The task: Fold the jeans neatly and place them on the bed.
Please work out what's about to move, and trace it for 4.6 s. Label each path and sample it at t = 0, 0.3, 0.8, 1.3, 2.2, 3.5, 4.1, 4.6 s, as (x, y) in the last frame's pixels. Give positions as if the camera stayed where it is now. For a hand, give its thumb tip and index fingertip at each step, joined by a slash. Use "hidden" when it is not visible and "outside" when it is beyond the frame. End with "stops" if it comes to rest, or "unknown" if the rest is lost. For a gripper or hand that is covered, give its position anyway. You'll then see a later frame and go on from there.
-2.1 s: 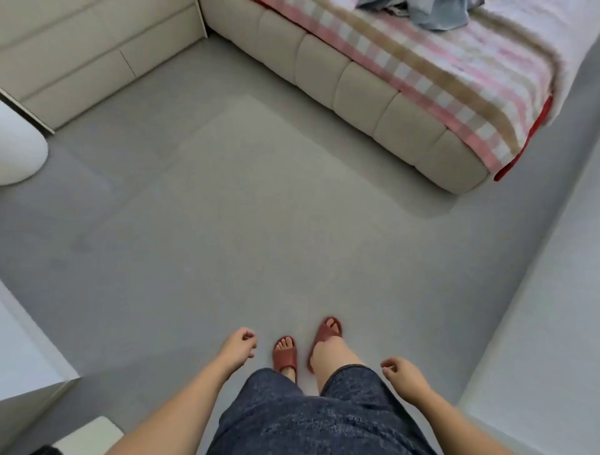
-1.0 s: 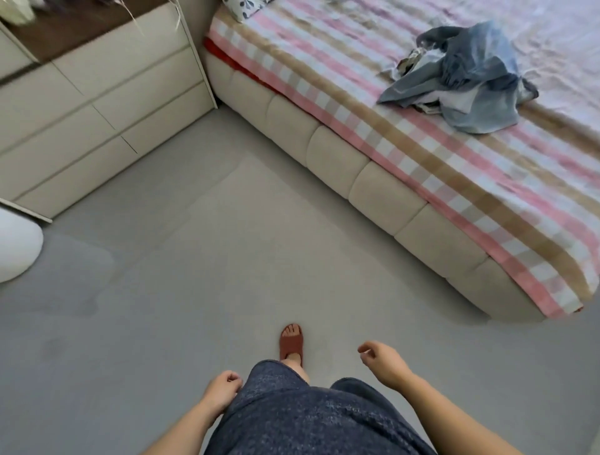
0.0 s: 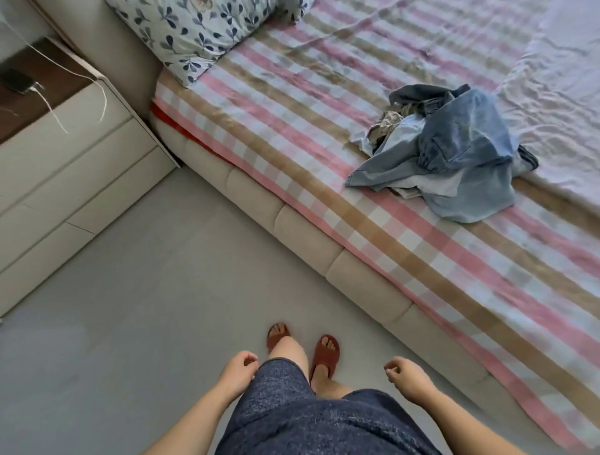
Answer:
medium-blue denim shorts: (462, 131) (462, 131) (462, 131) (462, 131) (474, 78) (400, 110) (380, 59) (321, 14)
left hand: (254, 367)/(258, 364) (273, 306)/(279, 304) (330, 175)/(333, 176) (415, 140)/(416, 141) (450, 67)/(454, 52) (404, 25)/(406, 23) outside outside
right hand: (388, 369)/(384, 370) (356, 301)/(350, 301) (373, 211)/(371, 210) (443, 153)/(462, 157) (434, 99)/(489, 76) (441, 104)/(450, 96) (401, 0)/outside outside

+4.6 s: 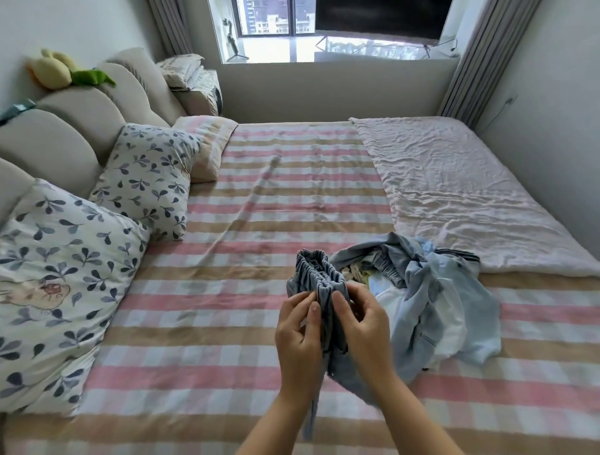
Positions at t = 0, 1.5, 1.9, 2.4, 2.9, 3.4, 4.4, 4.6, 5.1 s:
medium-blue denim shorts: (326, 328) (260, 235) (269, 265) (273, 316) (274, 326) (276, 345) (282, 344) stops
left hand: (317, 301)/(325, 292) (251, 213)/(248, 194) (260, 262)/(257, 256) (259, 351)/(261, 360) (262, 385)/(256, 375) (264, 403)/(252, 388) (247, 286)/(252, 295) (254, 288)/(250, 284) (257, 287)/(256, 289)
right hand: (326, 292)/(329, 291) (274, 212)/(279, 186) (276, 267)/(283, 253) (286, 384)/(286, 362) (286, 379)/(296, 375) (300, 400)/(305, 393) (310, 288)/(314, 291) (312, 289)/(316, 287) (316, 284)/(317, 289)

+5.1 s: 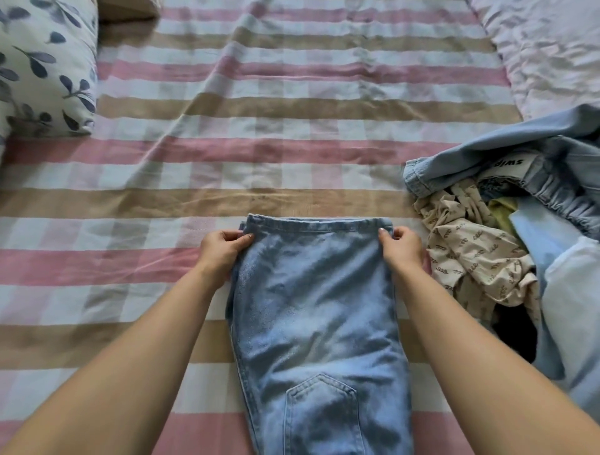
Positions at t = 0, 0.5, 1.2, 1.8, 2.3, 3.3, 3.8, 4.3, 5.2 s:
medium-blue denim shorts: (319, 342) (319, 321) (318, 348) (320, 335) (336, 453) (327, 362) (215, 220) (205, 198) (225, 207)
left hand: (256, 236)/(254, 237) (237, 211)/(240, 204) (301, 387)/(308, 376) outside/(300, 445) outside (286, 345)/(259, 341) (173, 213)/(157, 217) (216, 192)/(213, 166) (569, 279)/(571, 264)
right hand: (379, 228)/(379, 237) (368, 215)/(374, 200) (373, 375)/(365, 361) outside/(366, 434) outside (363, 346)/(383, 340) (252, 210)/(259, 196) (232, 199)/(237, 170) outside

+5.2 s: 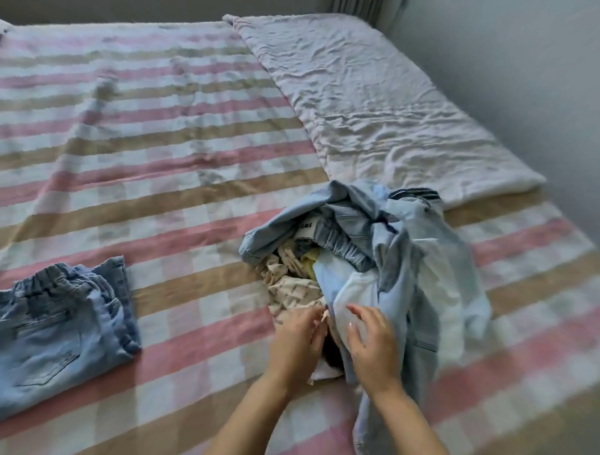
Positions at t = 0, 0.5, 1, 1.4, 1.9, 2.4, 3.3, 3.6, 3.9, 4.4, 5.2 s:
light-wash jeans with white label: (380, 258) (394, 281) (341, 344) (313, 356) (329, 350) (307, 391) (303, 404) outside hidden hidden hidden
left hand: (322, 320)/(325, 306) (384, 288)/(388, 284) (316, 441)/outside outside (359, 279)/(365, 246) (225, 402)/(221, 434) (267, 318)/(262, 314) (222, 395)/(202, 420) unknown
right hand: (351, 324)/(345, 305) (388, 304)/(387, 291) outside outside/(325, 435) (346, 307)/(345, 299) (371, 346)/(370, 327) (345, 347)/(341, 339) (361, 386)/(355, 370) unknown

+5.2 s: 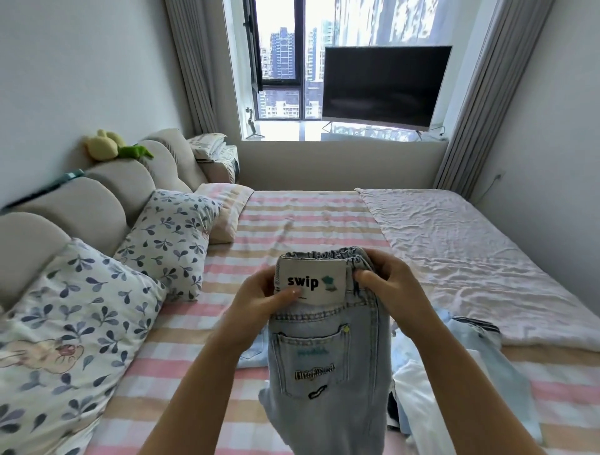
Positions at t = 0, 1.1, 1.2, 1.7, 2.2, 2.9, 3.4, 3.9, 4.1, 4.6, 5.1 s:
light-wash jeans with white label: (326, 361) (312, 230) (310, 253) (311, 343) (311, 378) (316, 414) (316, 419) (318, 421) (319, 421) (319, 394) (318, 385)
left hand: (305, 292)/(305, 273) (304, 207)/(300, 206) (304, 234)/(300, 234) (306, 419)/(307, 390) outside outside outside (283, 428)/(272, 420) (271, 424)/(269, 422) (296, 352)/(292, 341) (297, 321)/(296, 320)
right hand: (353, 274)/(340, 259) (333, 205)/(330, 208) (330, 229)/(328, 233) (339, 417)/(335, 402) outside outside outside (354, 431)/(362, 430) (356, 417)/(359, 419) (335, 352)/(344, 341) (332, 325)/(334, 324)

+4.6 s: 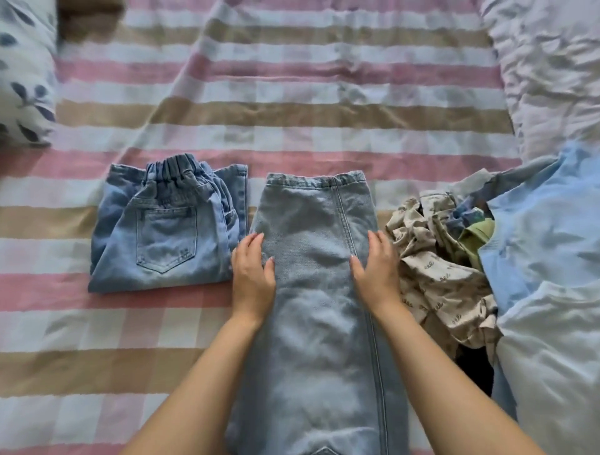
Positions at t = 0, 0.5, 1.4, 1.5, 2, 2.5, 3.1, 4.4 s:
light-wash jeans with white label: (317, 338) (315, 312) (314, 373) (314, 373) (312, 358) (321, 453) (317, 354) (328, 423)
left hand: (268, 257)/(259, 234) (270, 187)/(267, 185) (283, 428)/(290, 416) outside outside outside (269, 403)/(267, 413) outside
right hand: (352, 252)/(371, 228) (346, 194)/(351, 191) (355, 430)/(348, 411) outside outside outside (367, 401)/(371, 420) outside

